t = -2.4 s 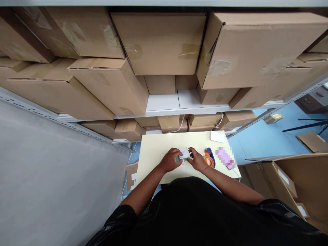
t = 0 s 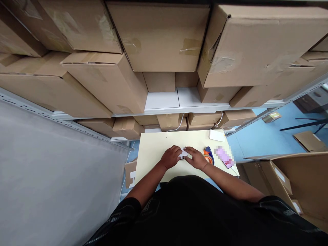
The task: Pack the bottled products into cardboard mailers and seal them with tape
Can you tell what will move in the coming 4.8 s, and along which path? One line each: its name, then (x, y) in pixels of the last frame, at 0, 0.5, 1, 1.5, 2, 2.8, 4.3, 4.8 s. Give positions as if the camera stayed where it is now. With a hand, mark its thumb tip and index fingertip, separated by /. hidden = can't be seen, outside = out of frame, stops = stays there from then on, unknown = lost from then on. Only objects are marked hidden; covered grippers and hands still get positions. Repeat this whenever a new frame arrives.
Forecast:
left hand: (180, 156)/(182, 154) (182, 159)/(183, 155) (181, 159)/(183, 155) (180, 159)/(183, 154) (179, 159)/(183, 155) (179, 155)/(182, 154) (180, 162)/(183, 158) (183, 163)/(182, 158)

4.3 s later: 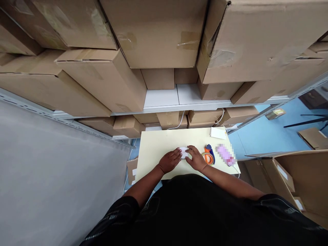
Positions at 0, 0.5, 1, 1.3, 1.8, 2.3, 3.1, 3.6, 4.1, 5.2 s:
small green and white product box: (183, 152) (183, 153) (183, 151) (183, 152) (182, 153) (158, 146) (150, 134) stops
left hand: (180, 160)/(183, 156) (183, 161)/(182, 156) (182, 163)/(177, 147) (181, 166)/(176, 149) (176, 160)/(175, 151) (154, 153)/(153, 145) (148, 142)/(146, 135) (146, 148)/(143, 141) (149, 166)/(146, 160) outside
right hand: (187, 157)/(185, 151) (188, 154)/(187, 150) (192, 150)/(187, 149) (190, 159)/(185, 152) (184, 160)/(181, 154) (162, 154)/(159, 146) (153, 145)/(154, 137) (157, 148)/(159, 140) (170, 159)/(169, 152) unknown

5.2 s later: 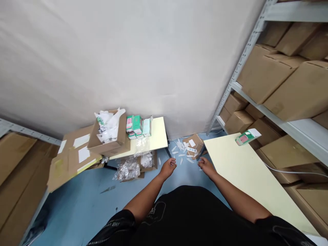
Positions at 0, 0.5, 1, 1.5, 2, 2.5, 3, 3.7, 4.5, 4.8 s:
brown cardboard mailer with white labels: (74, 156) (74, 156) (74, 156) (74, 156) (70, 162) (46, 166) (3, 173) (53, 158) (124, 156) (166, 164)
left hand: (176, 165)/(176, 161) (144, 169)/(144, 165) (121, 167)/(120, 165) (83, 176)/(83, 179) (65, 179)/(66, 181) (31, 182)/(37, 181) outside (22, 160)/(20, 158) (96, 145)/(97, 142) (142, 145)/(143, 141)

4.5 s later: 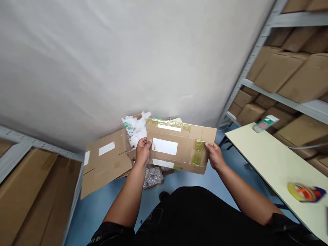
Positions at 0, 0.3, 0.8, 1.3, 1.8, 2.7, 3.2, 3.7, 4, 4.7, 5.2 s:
brown cardboard mailer with white labels: (179, 147) (222, 147) (264, 142) (290, 141) outside (294, 149) (291, 144) (295, 138) (316, 131) (325, 130) (315, 133)
left hand: (152, 140)/(148, 139) (196, 133)/(191, 132) (236, 125)/(234, 124) (258, 128)/(258, 127) (305, 143)/(298, 143) (256, 139)/(255, 137) (266, 132)/(257, 124) (281, 132)/(280, 135) (303, 130)/(299, 132) (311, 133)/(306, 137) (304, 139)/(307, 137)
right hand: (206, 143)/(203, 141) (252, 159)/(249, 158) (295, 164)/(292, 164) (323, 165)/(319, 169) outside (323, 168)/(325, 171) (308, 168)/(308, 169) unknown

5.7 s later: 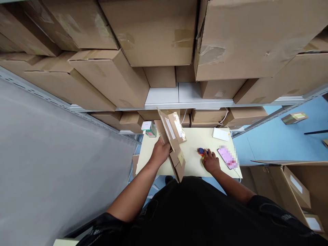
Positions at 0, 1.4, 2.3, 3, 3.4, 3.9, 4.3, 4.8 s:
brown cardboard mailer with white labels: (172, 140) (181, 153) (188, 158) (185, 159) (184, 159) stops
left hand: (170, 143)/(172, 136) (169, 143)/(164, 129) (180, 172)/(181, 155) (171, 170)/(173, 167) (171, 171)/(171, 168) (168, 169)/(168, 168) (169, 167)/(168, 168) (168, 160)/(164, 148)
right hand: (204, 159)/(205, 149) (198, 159)/(195, 151) (195, 153)/(194, 148) (197, 155)/(202, 142) (198, 166)/(199, 153) (196, 155)/(200, 146) (194, 161)/(201, 146) (200, 157)/(197, 149)

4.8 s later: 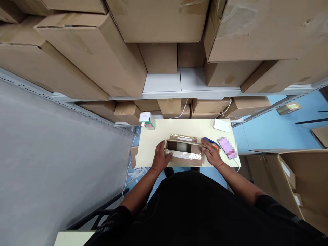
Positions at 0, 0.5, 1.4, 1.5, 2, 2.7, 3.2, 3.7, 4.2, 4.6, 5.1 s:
brown cardboard mailer with white labels: (184, 151) (184, 152) (187, 151) (187, 151) (186, 150) (178, 154) (175, 153) (176, 151) (180, 150) (179, 150) (183, 150)
orange and blue tape dispenser: (212, 144) (212, 144) (209, 142) (209, 142) (211, 140) (175, 148) (168, 153) (170, 157) (172, 155) (173, 153) (175, 153)
left hand: (170, 153)/(165, 141) (170, 153)/(170, 148) (173, 151)/(176, 147) (173, 150)/(176, 147) (173, 149)/(175, 147) (169, 150)/(173, 149) (166, 149)/(169, 148) (160, 148)/(162, 150) (168, 148)/(170, 149) (171, 160)/(173, 141) (175, 165)/(176, 142)
right hand: (203, 149)/(200, 141) (199, 156)/(196, 148) (210, 145)/(210, 138) (209, 144)/(209, 139) (214, 142)/(215, 139) (187, 152)/(186, 143) (184, 155)/(179, 146) (185, 161)/(181, 151) stops

